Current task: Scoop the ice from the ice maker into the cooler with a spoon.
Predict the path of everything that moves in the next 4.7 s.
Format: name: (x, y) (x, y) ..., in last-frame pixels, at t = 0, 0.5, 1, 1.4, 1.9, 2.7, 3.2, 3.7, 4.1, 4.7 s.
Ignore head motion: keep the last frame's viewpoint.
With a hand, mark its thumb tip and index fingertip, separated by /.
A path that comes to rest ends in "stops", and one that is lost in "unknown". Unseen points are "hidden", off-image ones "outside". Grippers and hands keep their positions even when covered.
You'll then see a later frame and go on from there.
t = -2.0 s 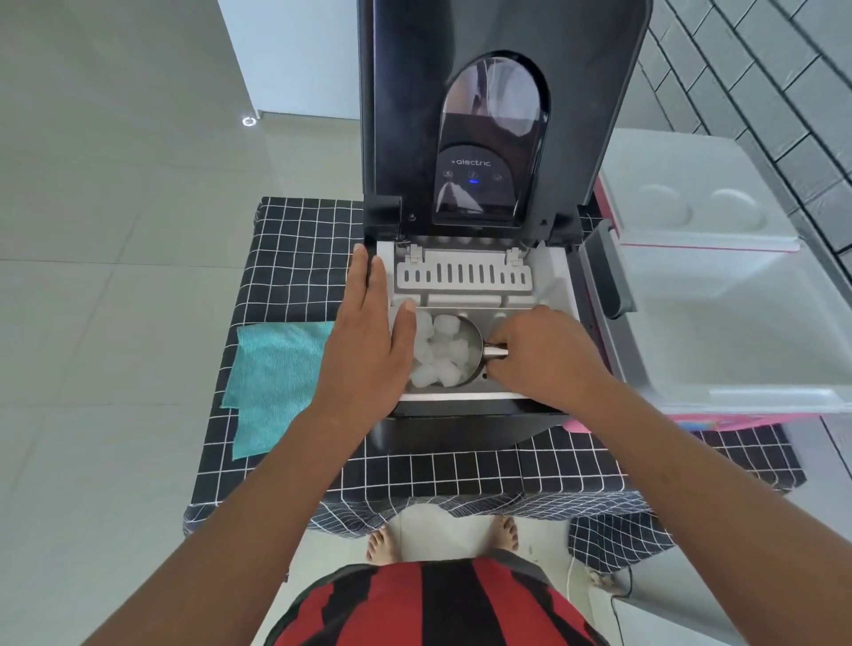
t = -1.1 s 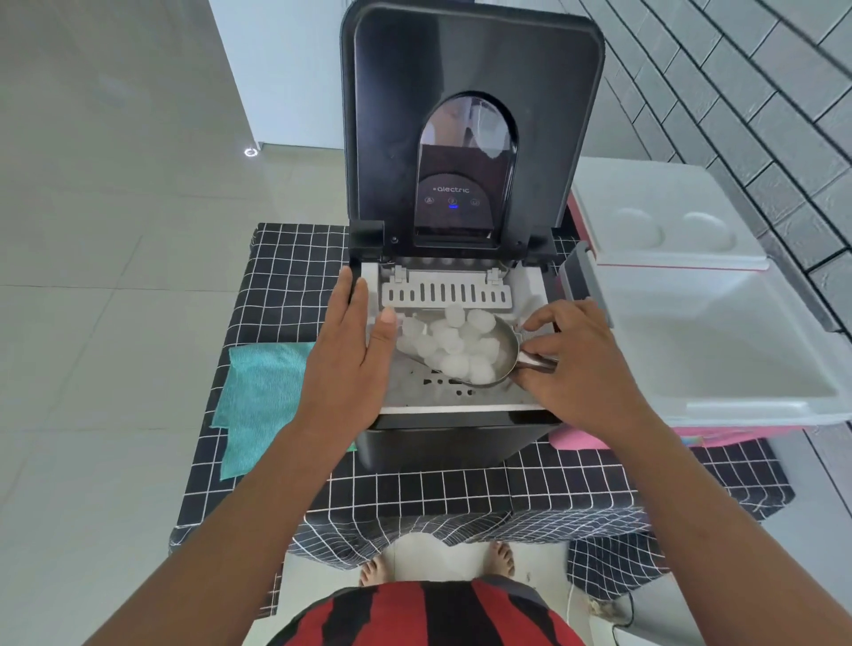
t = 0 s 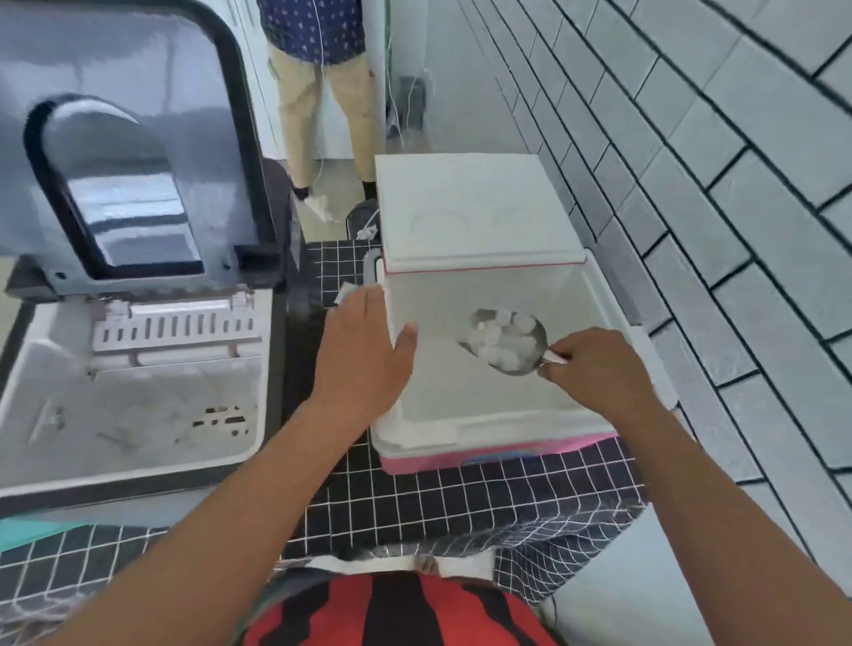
metal ice scoop: (511, 342) (520, 363) (450, 309) (182, 374) (193, 434) (188, 431) (172, 444) (174, 421) (180, 413) (161, 419)
bunch of ice cubes: (505, 340) hidden hidden hidden hidden hidden hidden (158, 418) (160, 412) (143, 427)
left hand: (410, 321)/(386, 292) (410, 347)/(367, 295) (315, 321)/(304, 275) (99, 392)/(46, 324) (74, 402)/(17, 318) (54, 386)/(12, 315) (42, 385)/(12, 314) (40, 379)/(13, 312) (41, 377)/(18, 315) (7, 371)/(10, 313)
right hand: (538, 364)/(557, 375) (555, 377)/(561, 379) (489, 335)/(506, 356) (270, 342)/(249, 358) (196, 376)/(196, 389) (205, 428)/(237, 423) (189, 442)/(221, 445) (199, 414)/(224, 404) (220, 407)/(228, 405) (197, 419)/(212, 409)

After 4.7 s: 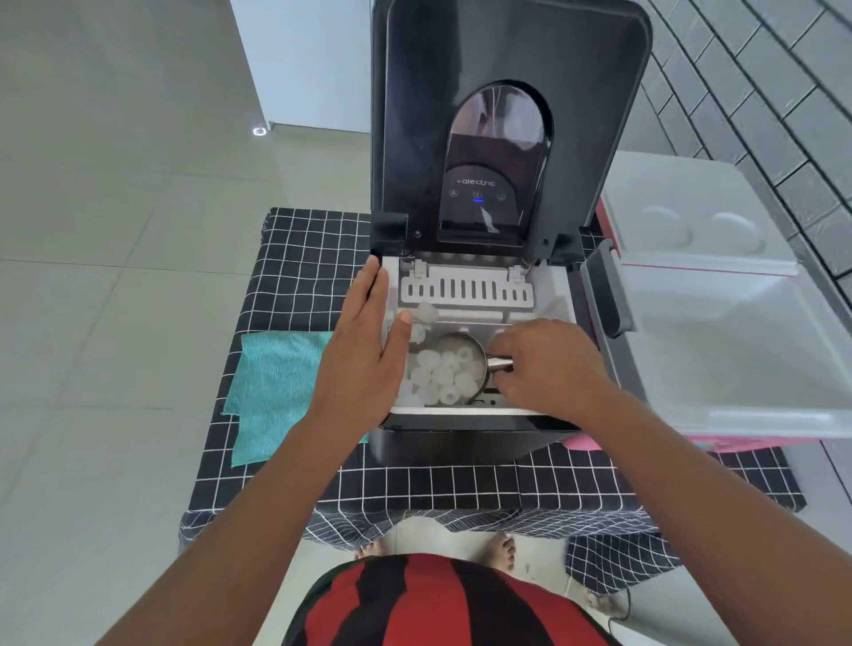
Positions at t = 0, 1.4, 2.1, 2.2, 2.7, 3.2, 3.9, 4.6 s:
metal ice scoop: (457, 368) (494, 344) (705, 341) (725, 352) (735, 358) (755, 296) (525, 358) (480, 379)
bunch of ice cubes: (441, 372) (473, 342) (694, 339) (718, 349) hidden hidden hidden hidden
left hand: (408, 309)/(383, 260) (401, 304)/(386, 264) (669, 292)/(632, 253) (699, 306)/(668, 275) (651, 337)/(616, 291) (666, 299)/(631, 249) (407, 327)/(375, 270) (400, 325)/(377, 273)
right hand: (501, 371)/(498, 365) (531, 363)/(535, 348) (737, 371)/(745, 372) (760, 382)/(768, 395) (782, 385)/(771, 386) (792, 346)/(822, 369) (542, 339)/(547, 344) (516, 364)/(535, 365)

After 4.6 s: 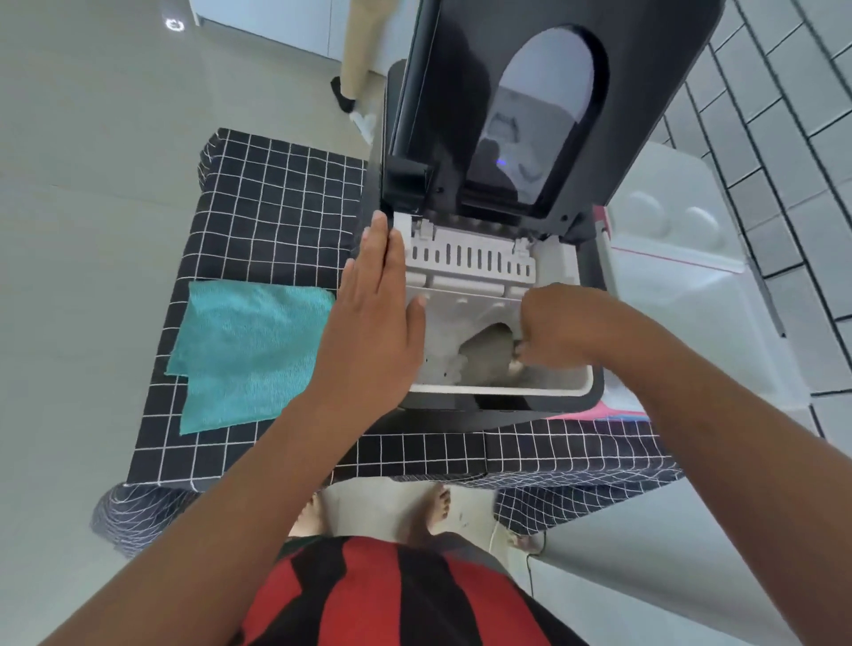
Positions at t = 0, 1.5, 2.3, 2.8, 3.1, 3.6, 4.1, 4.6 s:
metal ice scoop: (487, 356) (443, 358) (444, 339) (455, 335) (480, 322) (492, 322) (627, 312) (719, 334)
bunch of ice cubes: hidden (419, 358) (427, 338) (433, 335) (455, 323) (467, 323) (602, 304) (703, 331)
left hand: (415, 294)/(392, 231) (420, 280)/(397, 222) (427, 283)/(399, 224) (426, 277)/(399, 226) (419, 276)/(400, 229) (425, 277)/(403, 231) (583, 240)/(555, 199) (658, 303)/(625, 268)
right hand: (524, 343)/(548, 346) (470, 365)/(490, 371) (482, 354)/(490, 353) (504, 348)/(520, 351) (532, 343)/(543, 350) (537, 345)/(531, 335) (664, 345)/(671, 336) (743, 365)/(776, 383)

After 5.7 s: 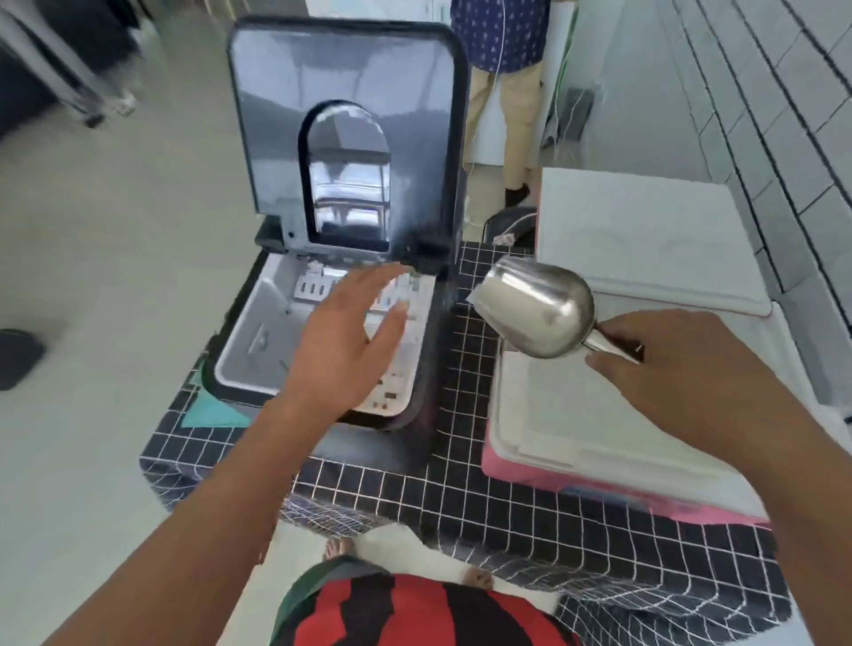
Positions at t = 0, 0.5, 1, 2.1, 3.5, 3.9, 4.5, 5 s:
metal ice scoop: (538, 308) (326, 345) hidden (283, 356) (329, 365) (320, 349) (319, 334) (332, 334)
bunch of ice cubes: hidden hidden hidden (257, 365) (325, 367) (313, 350) (309, 337) (322, 337)
left hand: (401, 302)/(400, 266) (256, 316)/(246, 267) (252, 308)/(245, 258) (249, 308)/(247, 260) (257, 310)/(247, 258) (247, 296)/(249, 258) (242, 293)/(250, 259) (233, 289)/(246, 259)
right hand: (590, 352)/(607, 378) (381, 342)/(371, 344) (334, 345)/(324, 360) (317, 345)/(308, 339) (352, 386)/(363, 396) (351, 365)/(361, 368) (354, 348)/(357, 350) (363, 352)/(366, 340)

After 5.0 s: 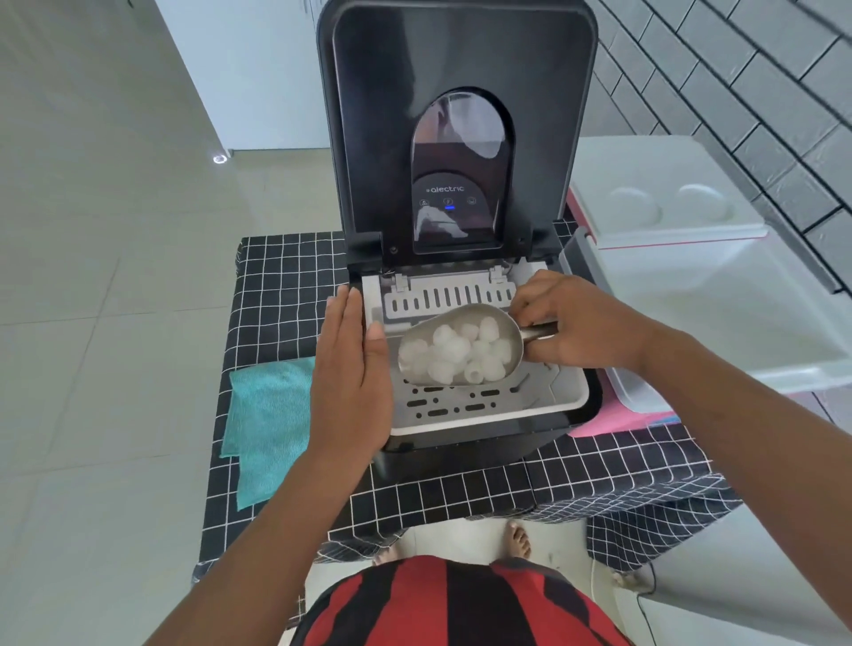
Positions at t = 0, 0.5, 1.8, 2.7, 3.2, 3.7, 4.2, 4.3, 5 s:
metal ice scoop: (469, 345) (593, 305) (659, 251) (447, 348) (431, 358) (423, 366) (475, 381) (471, 383) (466, 386)
bunch of ice cubes: (457, 352) (577, 313) hidden hidden hidden hidden hidden hidden hidden
left hand: (373, 325)/(354, 288) (474, 289)/(444, 250) (494, 288)/(481, 254) (379, 332)/(351, 276) stops
right hand: (517, 354)/(512, 342) (639, 327)/(639, 312) (715, 276)/(742, 292) (497, 345)/(497, 344) (485, 365)/(469, 370) (475, 358)/(450, 365) (537, 352)/(533, 355) (533, 351)/(533, 357) (530, 353)/(517, 361)

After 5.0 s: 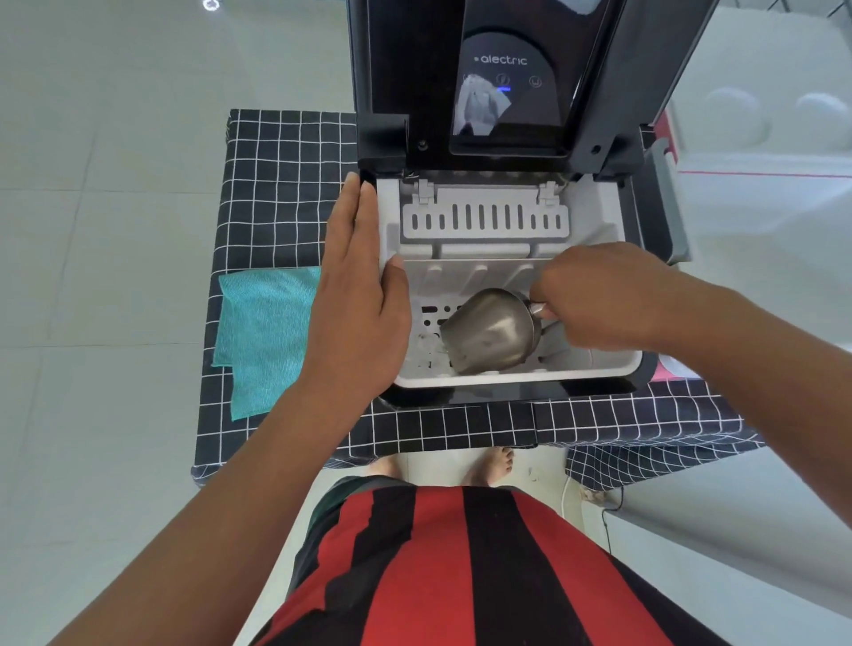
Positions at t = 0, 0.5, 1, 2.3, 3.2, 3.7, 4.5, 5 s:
metal ice scoop: (490, 330) (488, 322) (479, 346) (453, 318) (446, 314) (473, 296) (570, 258) outside
bunch of ice cubes: hidden hidden hidden (422, 317) (421, 321) (428, 308) (539, 265) (840, 265)
left hand: (388, 257)/(361, 180) (390, 256)/(362, 180) (390, 256)/(362, 179) (392, 255)/(365, 177) (393, 254)/(366, 178) (387, 244)/(369, 185) (430, 197)/(407, 123) (757, 232)/(732, 176)
right hand: (574, 301)/(557, 308) (545, 302)/(554, 311) (516, 317)/(553, 333) (491, 326)/(502, 323) (515, 304)/(494, 298) (550, 300)/(517, 292) (624, 287)/(630, 262) outside

